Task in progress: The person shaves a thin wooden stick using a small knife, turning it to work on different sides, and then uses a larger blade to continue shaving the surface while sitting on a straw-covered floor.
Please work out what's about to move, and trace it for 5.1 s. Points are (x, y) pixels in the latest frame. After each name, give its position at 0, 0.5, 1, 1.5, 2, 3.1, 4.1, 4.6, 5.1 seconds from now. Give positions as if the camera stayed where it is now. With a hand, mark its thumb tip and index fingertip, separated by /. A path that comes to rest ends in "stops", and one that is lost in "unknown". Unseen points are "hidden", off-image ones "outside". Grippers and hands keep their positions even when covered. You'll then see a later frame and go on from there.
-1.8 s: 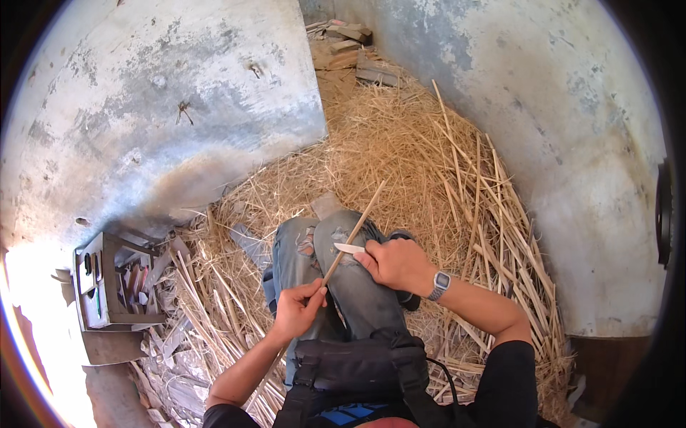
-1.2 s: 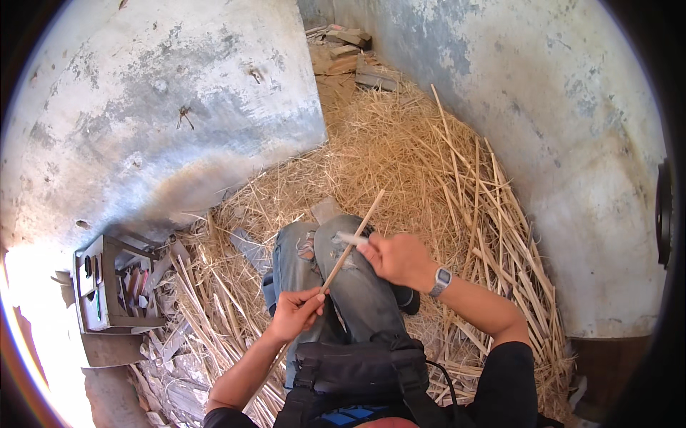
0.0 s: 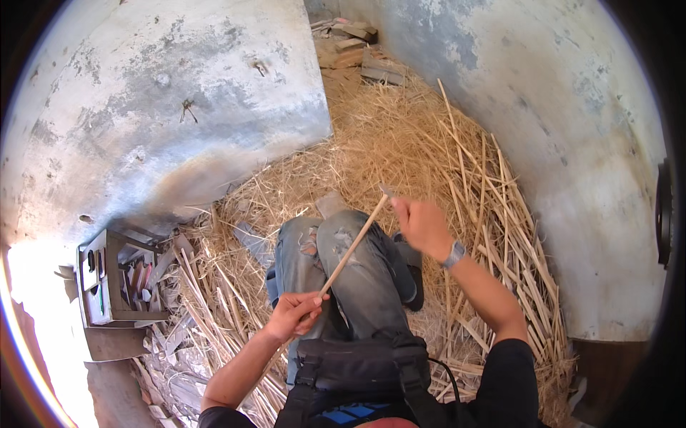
thin bamboo strip: (323, 293) (333, 281) (324, 290) (329, 283) (354, 251) (345, 263) (344, 248) stops
small knife with pink handle: (397, 200) (384, 228) (410, 198) (390, 195) (358, 252) (360, 232) (391, 253) (383, 174) (370, 216)
left hand: (316, 301)/(327, 298) (330, 287)/(339, 286) (315, 304)/(324, 293) (324, 298)/(332, 284) (338, 278)/(350, 267) (328, 286)/(344, 277) (327, 281)/(331, 266) stops
right hand: (395, 200)/(406, 217) (366, 231)/(373, 235) (412, 203)/(414, 198) (397, 203)/(389, 182) (369, 250)/(351, 235) (371, 238)/(355, 223) (376, 249)/(383, 242) (391, 184)/(381, 167) (378, 219)/(365, 203)

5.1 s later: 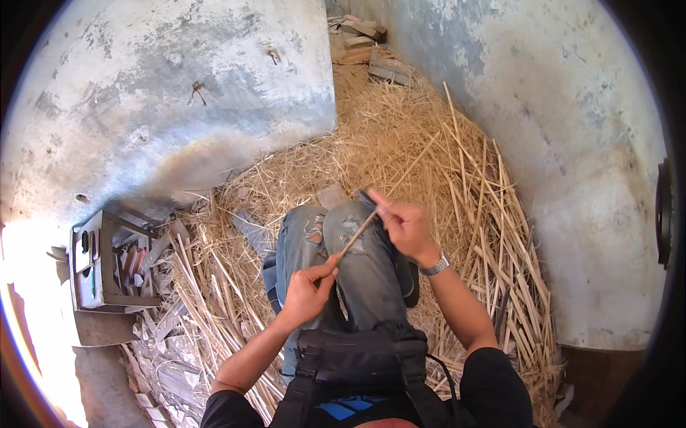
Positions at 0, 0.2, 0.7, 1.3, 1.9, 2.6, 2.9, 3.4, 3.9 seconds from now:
thin bamboo strip: (350, 242) (350, 246) (350, 243) (350, 242) (350, 243) (372, 247) (378, 254) (370, 248) (367, 249)
small knife with pink handle: (377, 208) (410, 175) (365, 228) (380, 231) (433, 210) (408, 220) (450, 221) (420, 222) (418, 198)
left hand: (335, 273)/(333, 259) (336, 275)/(335, 259) (338, 270)/(337, 257) (337, 270)/(336, 259) (339, 266)/(338, 256) (348, 277)/(350, 268) (323, 285)/(324, 286) (324, 288)/(329, 285) (325, 290)/(331, 278)
right hand: (385, 211)/(374, 194) (413, 185)/(407, 164) (374, 230)/(360, 215) (365, 235)/(375, 232) (410, 213)/(417, 206) (388, 227)/(396, 239) (444, 210)/(440, 225) (408, 222)/(409, 224) (418, 199)/(418, 213)

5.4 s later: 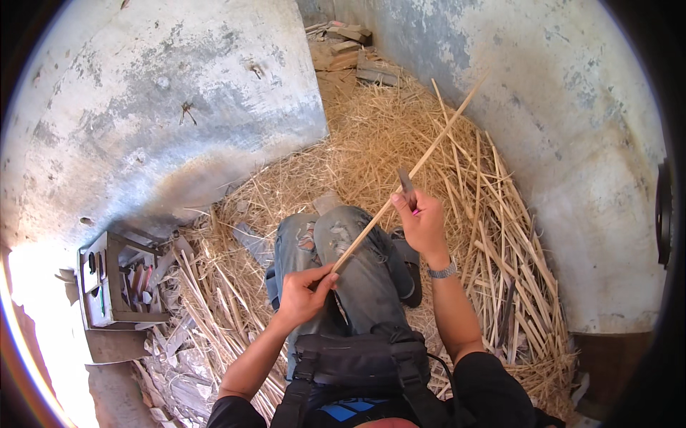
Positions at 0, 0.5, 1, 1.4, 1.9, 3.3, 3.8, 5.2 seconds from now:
thin bamboo strip: (381, 214) (362, 203) (363, 214) (362, 228) (366, 202) (369, 214) (359, 230) (289, 237)
small knife with pink handle: (411, 197) (422, 211) (433, 181) (384, 194) (364, 250) (381, 210) (376, 206) (447, 209)
left hand: (336, 276)/(337, 265) (325, 270)/(325, 261) (324, 281)/(326, 273) (332, 281)/(332, 275) (340, 261)/(340, 254) (329, 286)/(330, 278) (331, 283)/(330, 276) (268, 241)/(267, 228)
right hand: (393, 198)/(399, 209) (392, 236)/(406, 230) (434, 181)/(428, 192) (388, 189)/(395, 201) (364, 245)/(376, 253) (368, 217)/(378, 210) (379, 206)/(388, 217) (436, 208)/(438, 199)

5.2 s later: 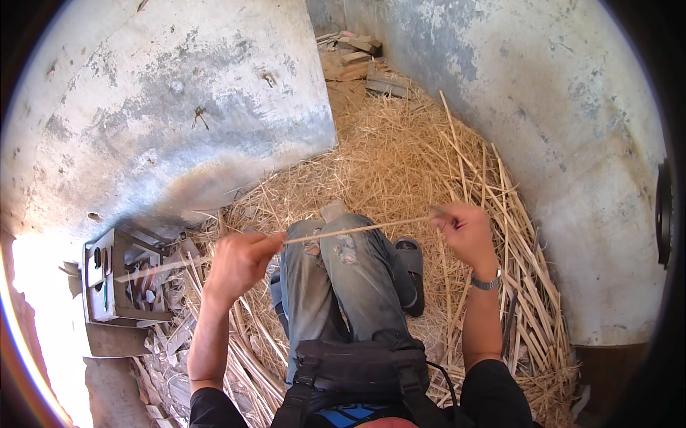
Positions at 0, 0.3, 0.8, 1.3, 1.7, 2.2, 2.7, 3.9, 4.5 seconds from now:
thin bamboo strip: (295, 241) (332, 246) (349, 259) (352, 266) (340, 280) (344, 273) (309, 313) (298, 311) (338, 281)
small knife with pink handle: (448, 218) (430, 234) (378, 263) (370, 262) (387, 232) (367, 270) (397, 229) (439, 190) (372, 256)
left hand: (274, 244)/(274, 232) (315, 273)/(325, 264) (343, 271)/(352, 266) (345, 278)/(355, 272) (334, 288)/(345, 284) (333, 292)/(343, 285) (300, 326)/(307, 321) (272, 339)/(279, 335) (336, 283)/(343, 290)
right hand: (438, 217)/(439, 209) (429, 235)/(423, 223) (378, 265)/(385, 271) (368, 264)/(383, 264) (387, 233)/(399, 239) (370, 268)/(386, 272) (392, 232)/(403, 243) (435, 191)/(436, 211) (369, 260)/(386, 266)

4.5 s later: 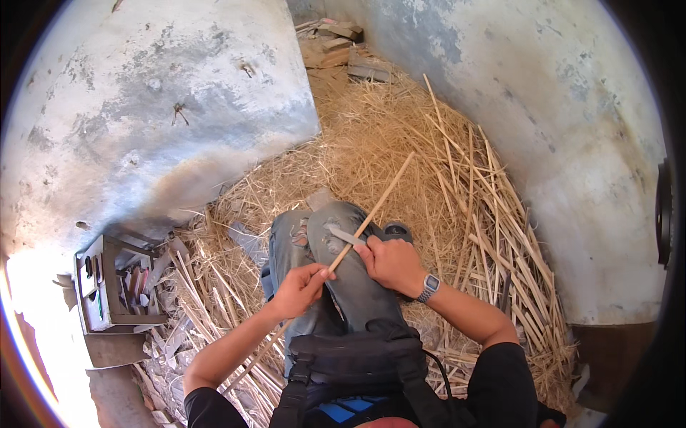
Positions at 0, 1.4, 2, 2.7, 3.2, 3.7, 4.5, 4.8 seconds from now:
thin bamboo strip: (328, 272) (300, 308) (292, 321) (288, 324) (293, 303) (298, 311) (312, 299) (294, 315)
small knife with pink handle: (361, 244) (396, 203) (386, 213) (425, 176) (418, 187) (391, 201) (359, 241) (358, 243)
left hand: (326, 273)/(334, 281) (288, 311)/(300, 323) (284, 330)/(294, 333) (280, 333)/(288, 334) (277, 325)/(279, 319) (293, 319)/(294, 313) (313, 305)/(316, 290) (294, 325)/(297, 312)
right hand: (358, 249)/(376, 254) (395, 204)/(405, 219) (380, 221)/(395, 231) (419, 181)/(424, 200) (406, 180)/(406, 184) (366, 213)/(368, 213) (356, 243)/(373, 247) (354, 246)/(373, 248)

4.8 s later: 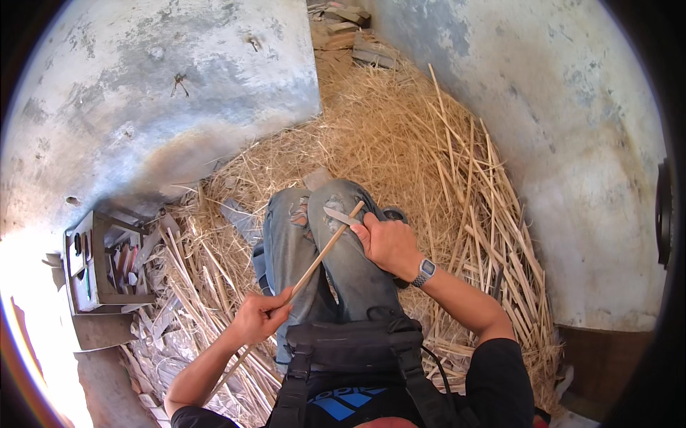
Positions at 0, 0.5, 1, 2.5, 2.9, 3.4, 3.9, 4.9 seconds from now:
thin bamboo strip: (289, 296) (266, 334) (314, 266) (317, 266) (317, 269) (318, 266) (313, 274) hidden
small knife with pink handle: (358, 224) (408, 186) (377, 212) (410, 177) (398, 171) (380, 187) (414, 158) hidden
left hand: (289, 307)/(292, 293) (268, 345)/(270, 333) (319, 274)/(325, 257) (321, 276)/(327, 259) (317, 271)/(331, 260) (316, 265)/(332, 258) (316, 275)/(330, 267) (209, 288)/(198, 282)
right hand: (355, 227)/(373, 230) (401, 191)/(409, 203) (375, 214)/(385, 226) (392, 171)/(399, 180) (384, 170)/(380, 177) (371, 197)/(387, 209) (405, 160)/(413, 183) (535, 264)/(526, 269)

